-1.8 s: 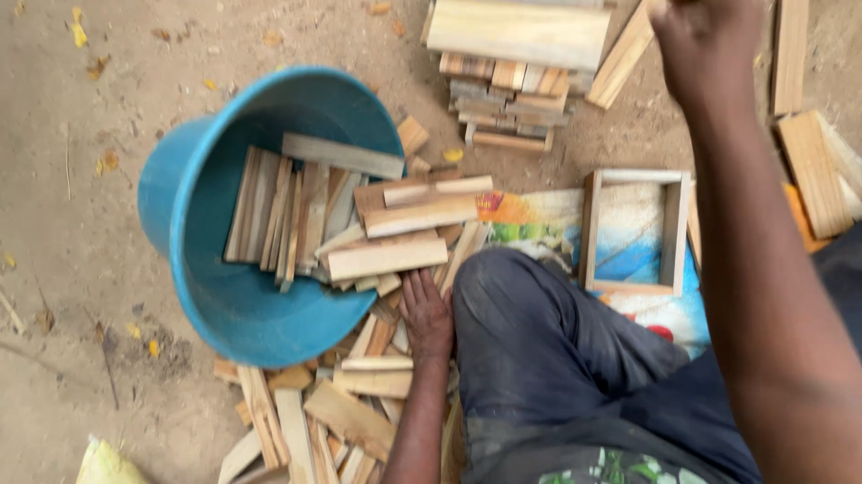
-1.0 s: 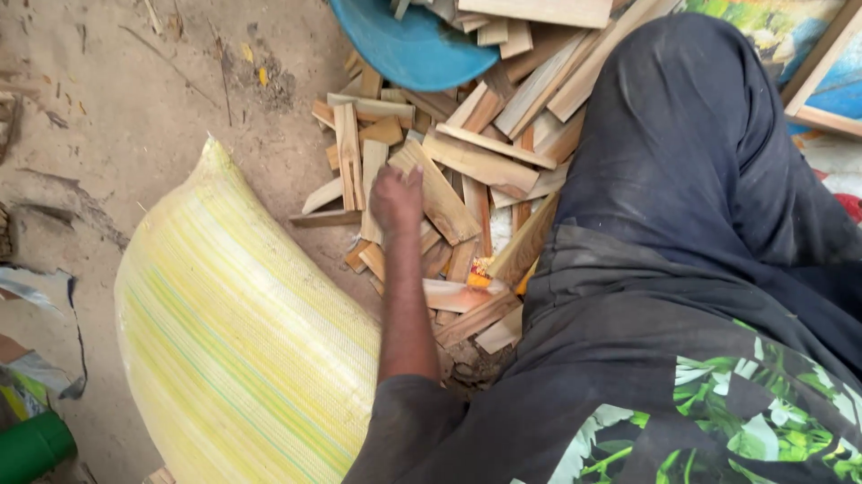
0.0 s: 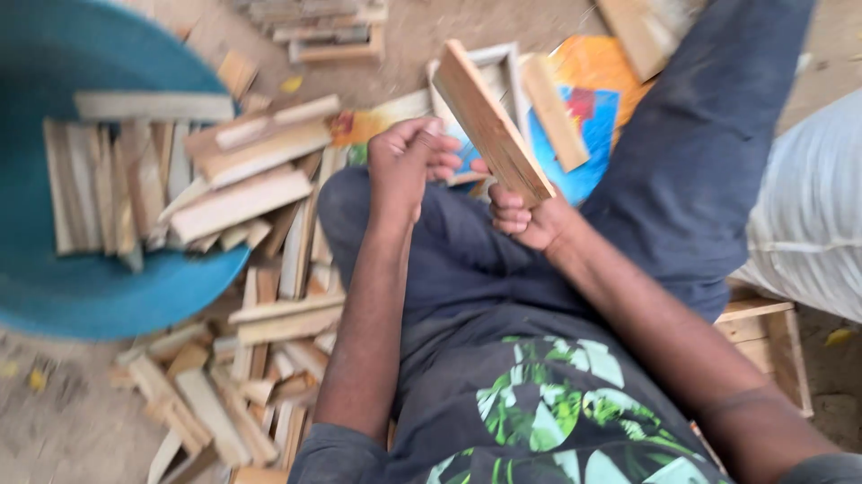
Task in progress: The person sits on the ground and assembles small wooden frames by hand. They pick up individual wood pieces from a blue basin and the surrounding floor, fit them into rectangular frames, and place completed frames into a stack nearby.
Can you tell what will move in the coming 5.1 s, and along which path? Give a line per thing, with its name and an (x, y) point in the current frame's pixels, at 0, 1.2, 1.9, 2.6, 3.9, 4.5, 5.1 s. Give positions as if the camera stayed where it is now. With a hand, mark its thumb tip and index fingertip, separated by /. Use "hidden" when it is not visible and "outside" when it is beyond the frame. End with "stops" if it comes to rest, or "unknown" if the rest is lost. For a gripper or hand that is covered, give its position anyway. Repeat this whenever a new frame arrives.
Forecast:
wide light wooden plank: (492, 124) (462, 119) stops
golden-brown wooden plank: (554, 112) (554, 112) (552, 103) (497, 117) (497, 109) stops
tan straight-grained wooden plank: (630, 34) (630, 34) (630, 34) (630, 34) (618, 12) (586, 51) (586, 51)
narrow greyish wooden slat: (662, 9) (662, 9) (662, 9) (662, 9) (662, 9) (639, 2) (607, 13)
left hand: (431, 127)/(439, 124) (439, 116)/(441, 127) (452, 133)/(442, 135) (453, 133)/(443, 137) (446, 134)/(437, 138) (447, 137)/(437, 142) (448, 127)/(437, 134)
right hand: (510, 165)/(478, 168) (487, 140)/(489, 151) (548, 140)/(579, 121) (505, 130)/(519, 114) (619, 49)/(644, 15) (632, 45)/(660, 23) (597, 95)/(598, 98)

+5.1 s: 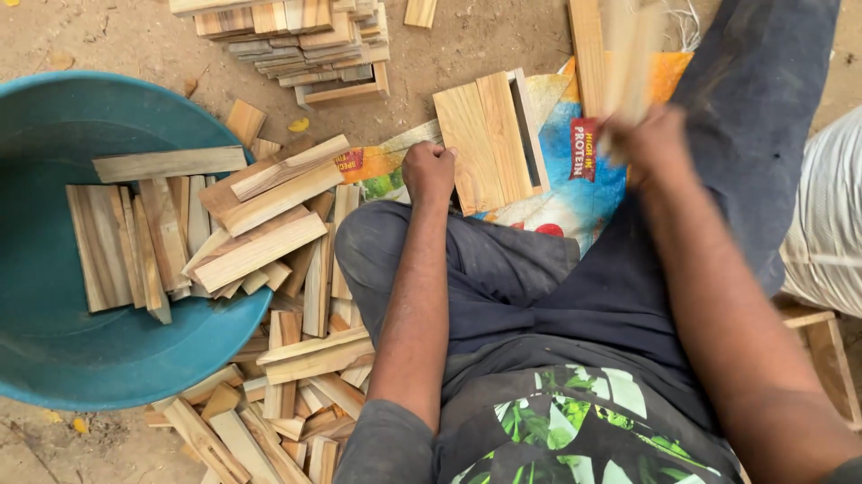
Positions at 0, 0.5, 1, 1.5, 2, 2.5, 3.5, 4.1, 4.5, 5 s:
narrow pale wooden slat: (633, 60) (609, 76) (554, 112) (527, 126) (524, 125) (573, 95) (533, 120) stops
narrow greyish wooden slat: (616, 65) (539, 121) stops
right hand: (605, 108)/(607, 110) (606, 103)/(596, 113) (565, 114)/(562, 105) (530, 134)/(537, 128) (530, 133)/(536, 132) (572, 104)/(578, 85) (539, 119)/(534, 115) (538, 127)/(542, 130) (535, 135)/(542, 125) (528, 130)/(540, 131)

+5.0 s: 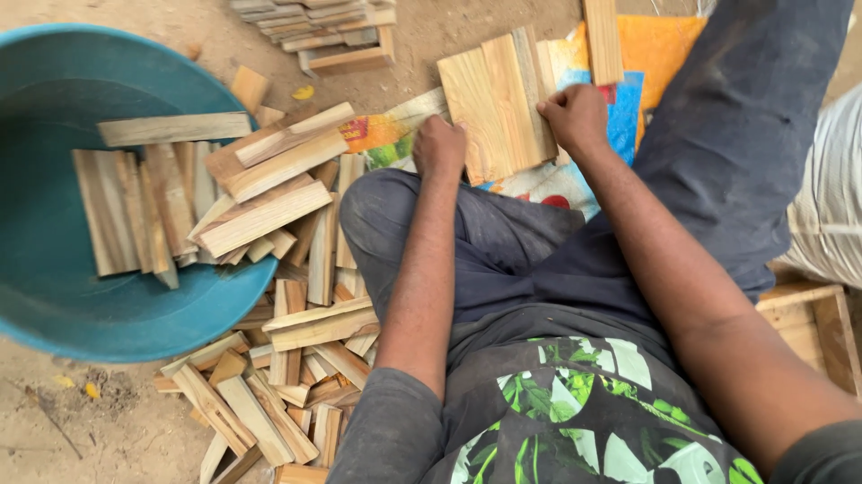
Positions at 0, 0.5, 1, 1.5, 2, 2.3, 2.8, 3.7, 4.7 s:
wide light wooden plank: (474, 116) (382, 47) outside outside outside stops
golden-brown wooden plank: (512, 102) (512, 102) (512, 102) (512, 102) (512, 89) (510, 53) (498, 64) (461, 125) (460, 120)
narrow pale wooden slat: (535, 91) (570, 66) outside outside stops
left hand: (467, 122)/(451, 128) (365, 71)/(357, 57) outside outside (442, 112)/(435, 101) (451, 114)/(441, 110) (455, 95)/(461, 91) (437, 88)/(446, 88) (440, 90)/(447, 79)
right hand: (535, 101)/(548, 103) (575, 75)/(572, 62) outside outside (514, 127)/(541, 106) (560, 69)/(508, 75) (546, 80)/(498, 83) (492, 134)/(486, 129) (478, 135)/(479, 137)

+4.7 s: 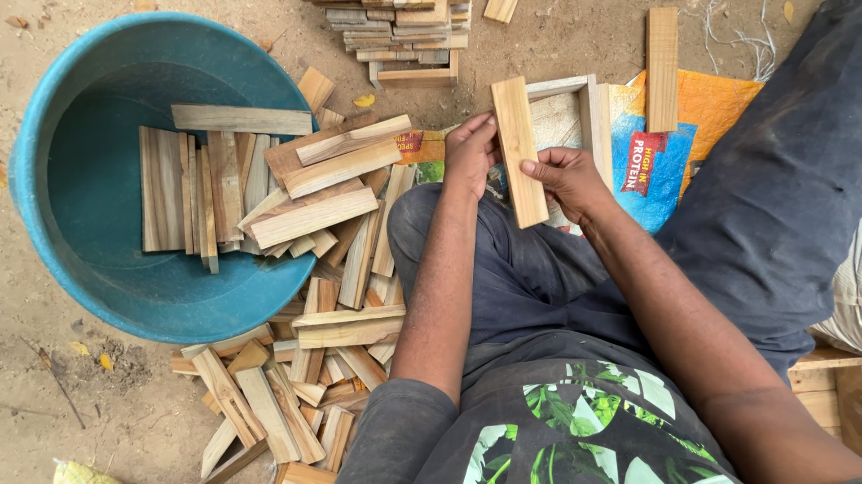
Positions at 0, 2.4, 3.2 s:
golden-brown wooden plank: (519, 151) outside hidden
left hand: (495, 116)/(502, 106) (499, 116)/(507, 114) (475, 165)/(476, 148)
right hand: (526, 165)/(525, 166) outside (632, 99)/(654, 70)

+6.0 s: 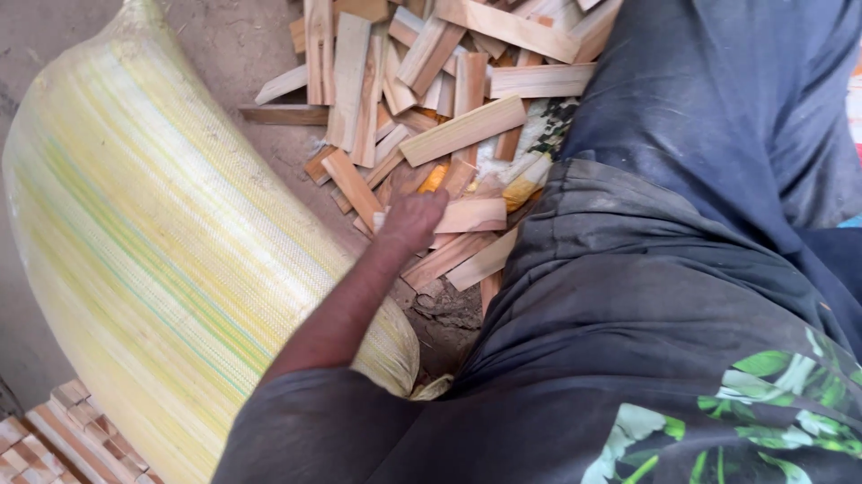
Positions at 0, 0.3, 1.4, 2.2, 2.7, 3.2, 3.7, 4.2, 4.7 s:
pale plank with orange patch: (458, 215) (452, 87) outside outside outside outside stops
left hand: (424, 222)/(438, 201) (425, 117)/(400, 59) outside outside outside outside outside outside outside

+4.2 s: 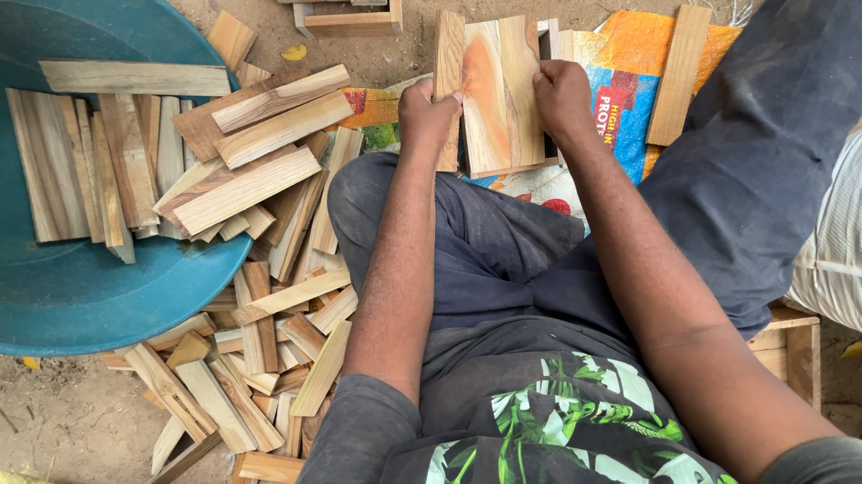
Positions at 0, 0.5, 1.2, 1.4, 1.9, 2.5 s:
pale plank with orange patch: (485, 98) (485, 98) (475, 99) (477, 100) (480, 97) (489, 76)
narrow brown wooden slat: (447, 87) (441, 84) (636, 53) (610, 55) (549, 84) hidden
left hand: (456, 96)/(457, 88) (441, 78)/(448, 82) (462, 106)/(451, 111) (465, 115)/(455, 117) (472, 110)/(458, 108) (464, 61)/(461, 55)
right hand: (533, 70)/(530, 75) (521, 77)/(536, 69) (645, 42)/(651, 31) (619, 52)/(621, 44) (557, 89)/(560, 83) (584, 67)/(589, 64)

